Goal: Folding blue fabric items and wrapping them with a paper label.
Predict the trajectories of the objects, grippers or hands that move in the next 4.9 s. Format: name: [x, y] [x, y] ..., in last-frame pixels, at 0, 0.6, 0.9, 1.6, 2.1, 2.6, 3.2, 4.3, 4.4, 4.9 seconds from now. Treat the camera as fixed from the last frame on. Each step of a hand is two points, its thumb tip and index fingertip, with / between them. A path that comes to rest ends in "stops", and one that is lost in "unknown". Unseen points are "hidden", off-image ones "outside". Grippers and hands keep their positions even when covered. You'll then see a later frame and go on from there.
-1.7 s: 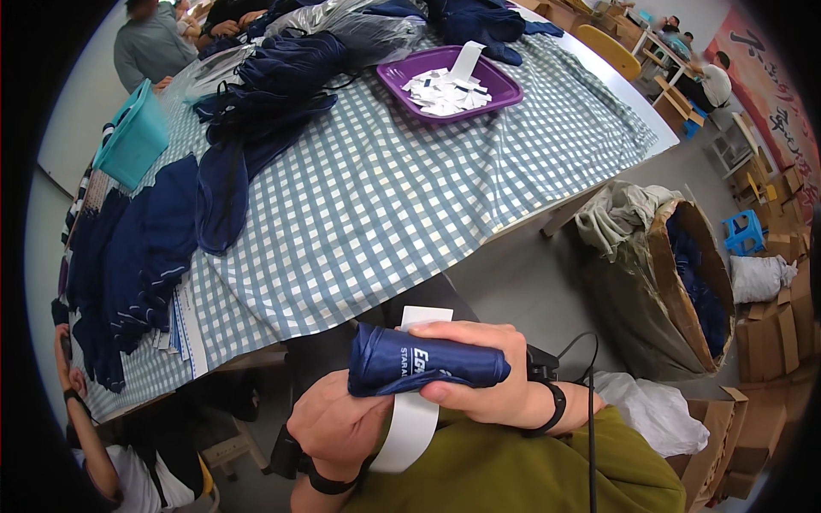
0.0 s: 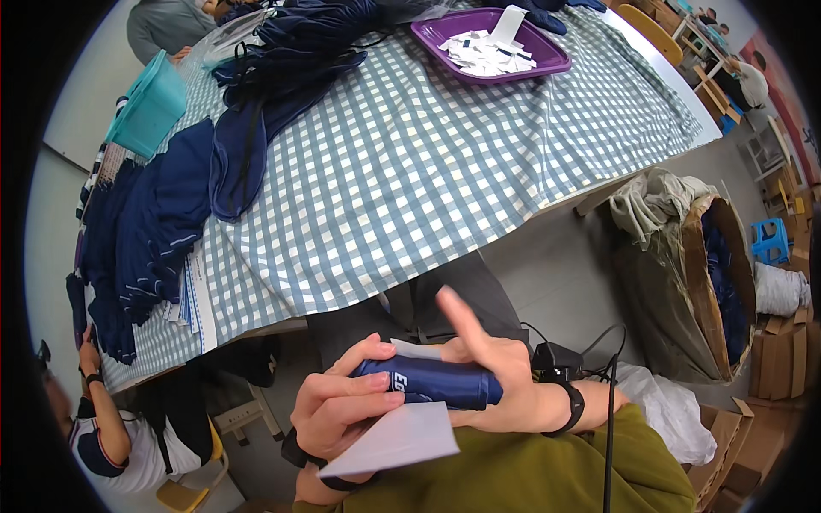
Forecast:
rolled navy fabric bundle: [427, 383] [437, 398] [428, 419] [415, 403] [399, 384] [415, 380] [398, 375] [400, 381] [399, 380] [396, 375]
white paper label with blue trim: [395, 439] [393, 378] [397, 368] [419, 358] [385, 367] [389, 370] [390, 369] [404, 379] [402, 377] [399, 372]
left hand: [429, 405]/[396, 391] [430, 404]/[380, 376] [413, 402]/[392, 390] [408, 393]/[389, 363] [398, 396]/[366, 362] [392, 380]/[377, 385] [396, 383]/[377, 360] [403, 391]/[383, 364] [397, 388]/[381, 366] [395, 376]/[384, 365]
right hand: [409, 418]/[410, 333] [416, 422]/[412, 362] [417, 426]/[408, 380] [427, 419]/[424, 396] [406, 415]/[390, 352] [408, 412]/[394, 359] [400, 395]/[391, 352] [409, 408]/[389, 356] [408, 405]/[387, 358] [403, 399]/[384, 354]

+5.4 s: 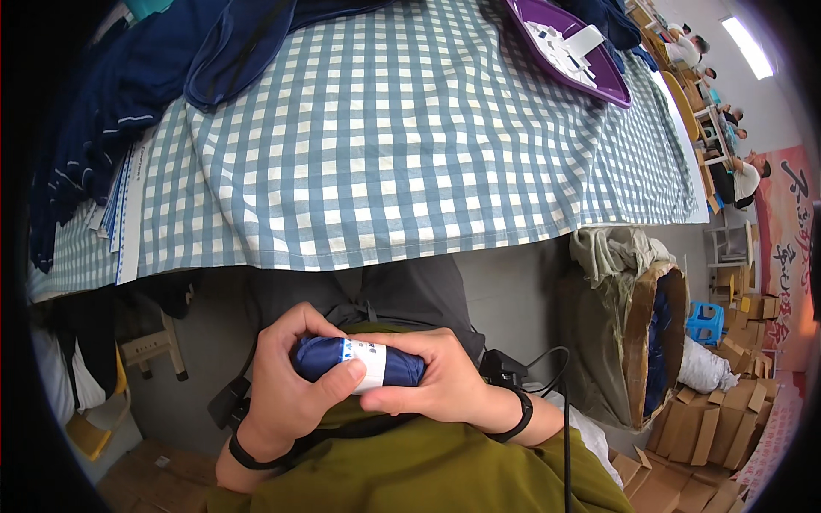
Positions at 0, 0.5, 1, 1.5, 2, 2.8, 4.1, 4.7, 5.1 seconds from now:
rolled navy fabric bundle: [359, 362] [360, 359] [362, 353] [345, 354] [344, 352] [443, 353] [410, 368] [399, 361] [394, 352]
white paper label with blue trim: [364, 362] [365, 359] [362, 359] [344, 356] [343, 355] [445, 355] [409, 368] [396, 361] [391, 351]
left hand: [361, 367]/[334, 346] [362, 366]/[339, 345] [360, 394]/[349, 380] [343, 388]/[346, 384] [328, 380]/[332, 385] unknown
right hand: [363, 391]/[344, 341] [362, 392]/[349, 337] [363, 378]/[362, 321] [351, 379]/[352, 326] [351, 377]/[347, 324] [438, 376]/[445, 318] [403, 395]/[392, 335] [394, 390]/[384, 337] [383, 385]/[374, 323]

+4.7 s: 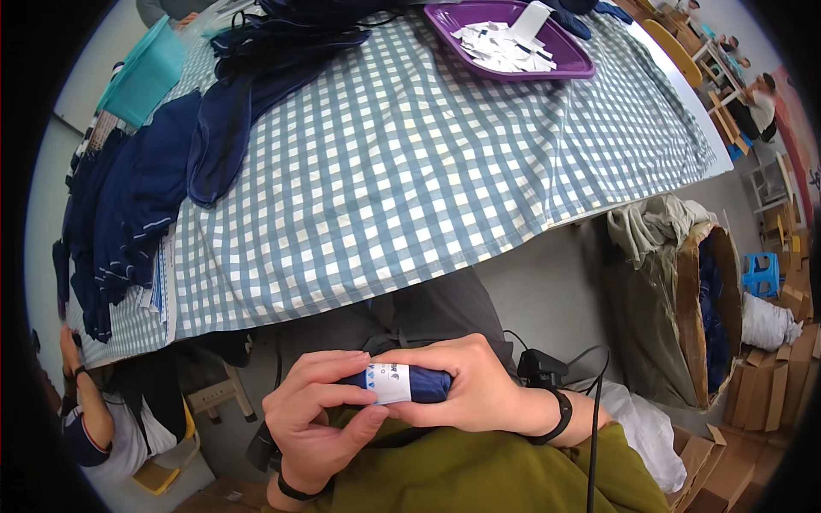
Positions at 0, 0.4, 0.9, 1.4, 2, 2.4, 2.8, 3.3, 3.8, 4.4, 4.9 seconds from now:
rolled navy fabric bundle: [391, 382] [391, 374] [384, 374] [360, 370] [345, 383] [343, 390] [331, 367] [91, 357] [60, 206] [62, 167] hidden
white paper label with blue trim: [389, 382] [389, 374] [390, 373] [366, 372] [349, 389] [347, 398] [347, 384] [112, 367] [54, 199] hidden hidden
left hand: [390, 406]/[370, 392] [388, 386]/[372, 384] [402, 376]/[345, 333] [345, 393]/[338, 330] [304, 371]/[318, 338] [308, 376]/[323, 353] [367, 390]/[338, 336] [130, 351]/[91, 323] unknown
right hand: [391, 407]/[378, 362] [388, 403]/[374, 351] [391, 404]/[374, 356] [378, 407]/[360, 340] [372, 421]/[384, 385] [367, 430]/[381, 397] [368, 422]/[383, 383] [412, 365]/[421, 360] [424, 351]/[432, 347] [429, 322]/[435, 329] [448, 292]/[447, 300]

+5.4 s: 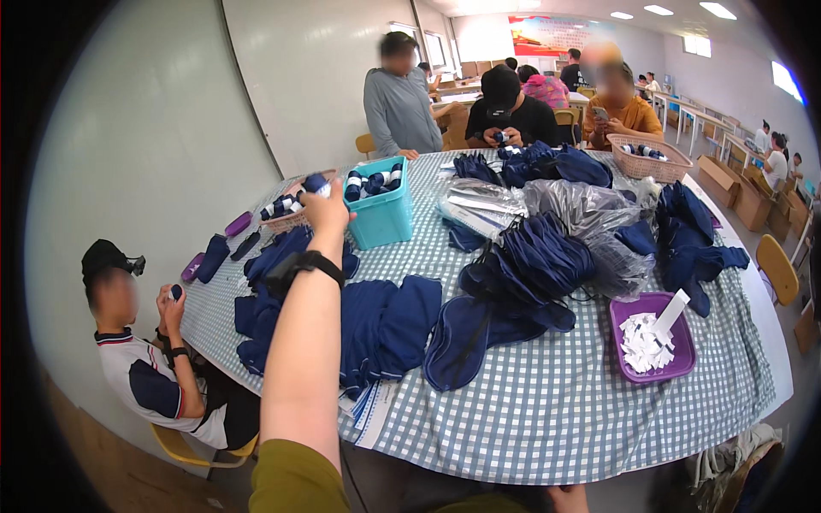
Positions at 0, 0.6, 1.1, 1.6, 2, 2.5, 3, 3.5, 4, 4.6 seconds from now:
rolled navy fabric bundle: [317, 187] [308, 218] hidden hidden hidden hidden hidden hidden hidden hidden
white paper label with blue trim: [325, 191] [327, 219] hidden hidden hidden hidden hidden hidden hidden hidden
left hand: [338, 177]/[318, 192] [335, 214]/[298, 207] [350, 198]/[319, 182] [364, 312]/[369, 310] [437, 435]/[439, 418] [409, 512]/[403, 512] outside outside outside [374, 510]/outside
right hand: [547, 485]/[553, 474] [543, 487]/[548, 478] [545, 489]/[548, 482] outside [554, 496]/[541, 497] outside outside outside outside outside

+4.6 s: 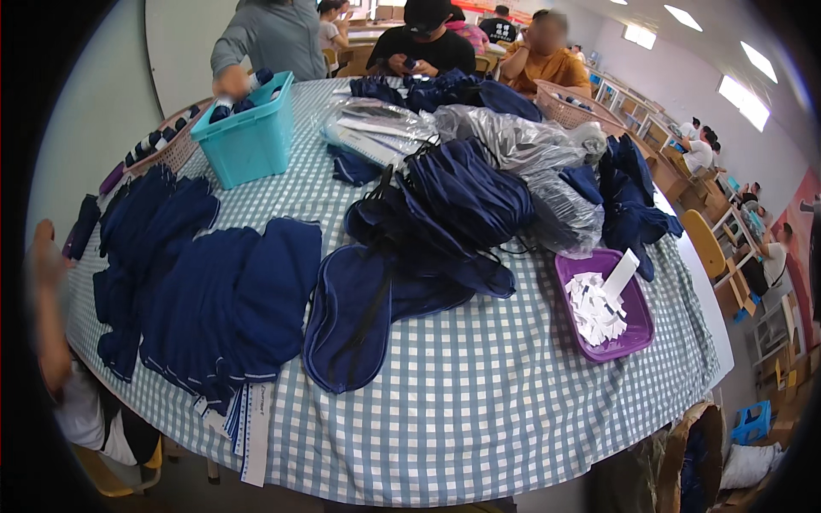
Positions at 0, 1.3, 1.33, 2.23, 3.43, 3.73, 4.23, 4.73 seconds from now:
right hand: [512, 499]/[514, 499] outside outside [481, 440]/[486, 441] [475, 450]/[481, 456] stops

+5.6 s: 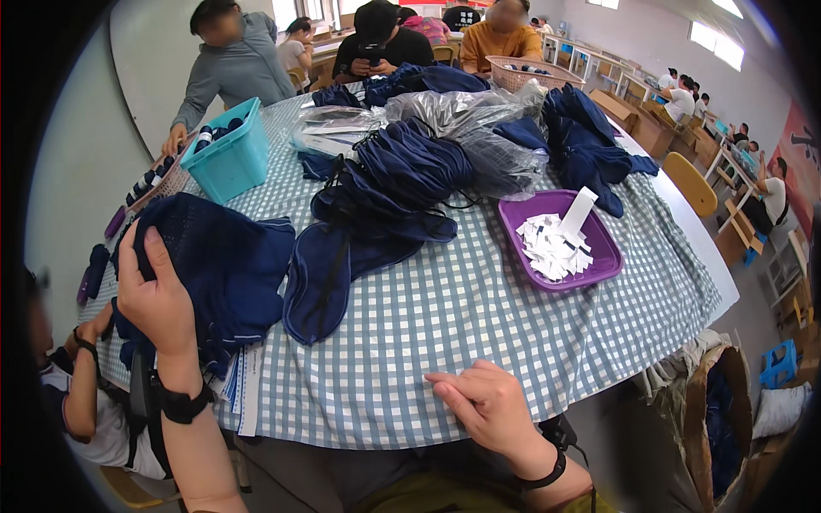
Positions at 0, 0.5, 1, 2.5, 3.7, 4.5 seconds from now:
navy socks with grip dots: [192, 256] [312, 337] [379, 428] [402, 435] [393, 398] [429, 355]
left hand: [153, 230]/[143, 219] [260, 307]/[244, 312] [352, 459]/[342, 464] [387, 456]/[385, 439] [333, 456]/[324, 463] [410, 416]/[419, 400]
right hand: [438, 387]/[434, 382] [493, 358]/[485, 362] [390, 497]/[400, 424] [423, 393]/[387, 393] [484, 316]/[498, 269] [447, 440]/[447, 427]

